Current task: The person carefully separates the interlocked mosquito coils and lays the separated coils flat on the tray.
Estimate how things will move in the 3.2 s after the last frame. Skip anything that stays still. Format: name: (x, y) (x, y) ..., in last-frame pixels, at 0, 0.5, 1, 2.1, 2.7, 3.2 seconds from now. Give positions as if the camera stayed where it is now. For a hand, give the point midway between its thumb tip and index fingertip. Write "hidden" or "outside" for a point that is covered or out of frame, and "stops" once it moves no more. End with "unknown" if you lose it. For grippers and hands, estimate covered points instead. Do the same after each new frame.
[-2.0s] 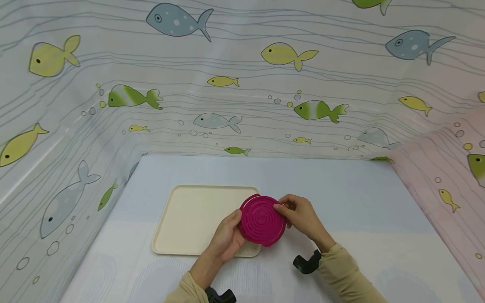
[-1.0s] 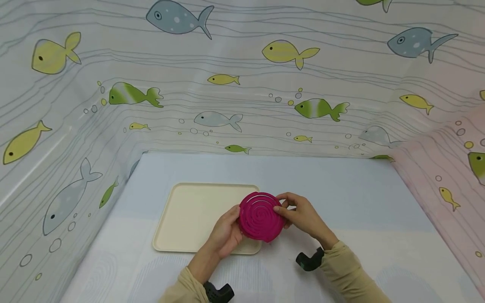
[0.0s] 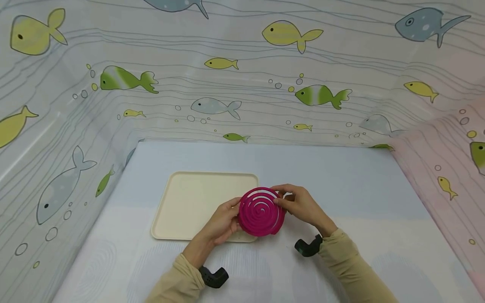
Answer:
magenta spiral mosquito coil: (261, 211) (262, 210) (260, 206) (263, 208) (268, 199) (260, 200)
magenta spiral mosquito coil: (261, 213) (261, 213) (260, 209) (260, 211) (244, 205) (196, 199)
left hand: (243, 202) (242, 203) (240, 203) (239, 200) (224, 195) (177, 188)
right hand: (267, 198) (268, 199) (268, 197) (269, 196) (276, 188) (268, 194)

